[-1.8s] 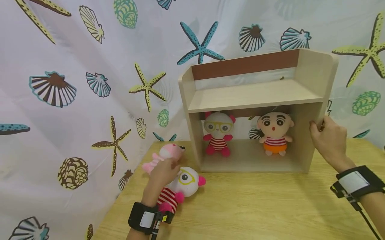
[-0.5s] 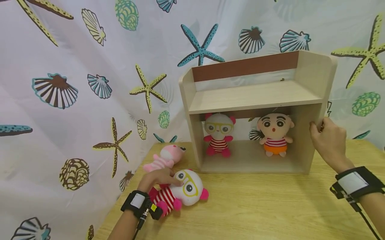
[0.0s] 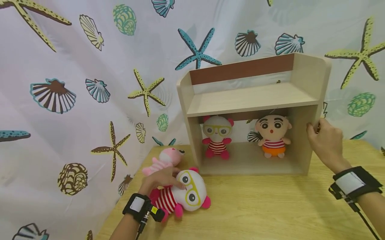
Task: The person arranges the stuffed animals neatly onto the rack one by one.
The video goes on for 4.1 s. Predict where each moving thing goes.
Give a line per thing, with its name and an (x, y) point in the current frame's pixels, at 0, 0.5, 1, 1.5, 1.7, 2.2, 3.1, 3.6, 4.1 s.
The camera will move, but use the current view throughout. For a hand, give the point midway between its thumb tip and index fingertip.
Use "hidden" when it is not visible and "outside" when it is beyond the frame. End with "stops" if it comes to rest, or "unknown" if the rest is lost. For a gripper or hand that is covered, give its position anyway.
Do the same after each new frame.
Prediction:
panda plush with yellow glasses: (180, 193) (194, 182) (209, 155) (213, 138) (215, 130) (212, 108) (213, 81) (212, 77) (213, 75)
left hand: (185, 179) (198, 169) (206, 146) (207, 131) (207, 123) (201, 102) (204, 78) (203, 73) (204, 70)

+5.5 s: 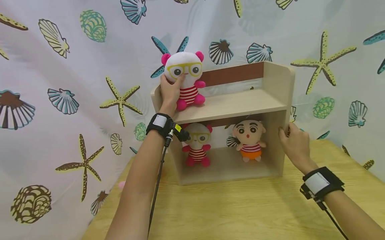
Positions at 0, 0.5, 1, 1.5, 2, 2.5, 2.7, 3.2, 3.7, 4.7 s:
left hand: (179, 75) (179, 78) (180, 80) (177, 81) (177, 82) (178, 85) (179, 86) (169, 86) (149, 91) (137, 129)

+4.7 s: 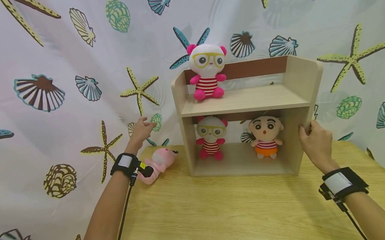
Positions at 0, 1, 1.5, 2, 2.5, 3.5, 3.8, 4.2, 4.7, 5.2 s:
pink hippo plush: (156, 164) (156, 164) (163, 160) (164, 162) (167, 164) (169, 160) (172, 157) (175, 156) (179, 139) hidden
left hand: (154, 120) (161, 146) (162, 148) (164, 153) (166, 158) (168, 152) (166, 147) (167, 144) (160, 134) (168, 117)

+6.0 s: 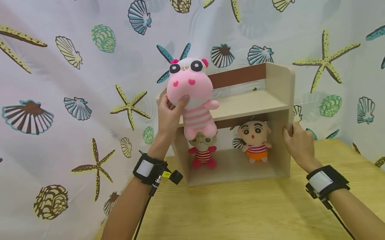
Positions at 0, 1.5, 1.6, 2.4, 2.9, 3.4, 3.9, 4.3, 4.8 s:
pink hippo plush: (193, 97) (223, 77) (225, 76) (231, 72) (235, 72) (240, 72) (243, 72) stops
left hand: (183, 95) (214, 75) (216, 75) (223, 69) (228, 70) (233, 68) (235, 68) (237, 68) (239, 73)

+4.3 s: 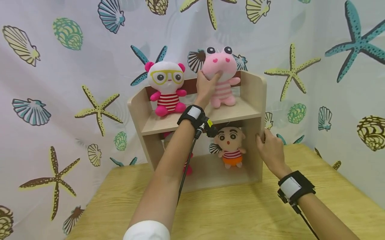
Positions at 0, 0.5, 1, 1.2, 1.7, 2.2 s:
left hand: (214, 73) (216, 78) (221, 80) (218, 81) (203, 85) (201, 94)

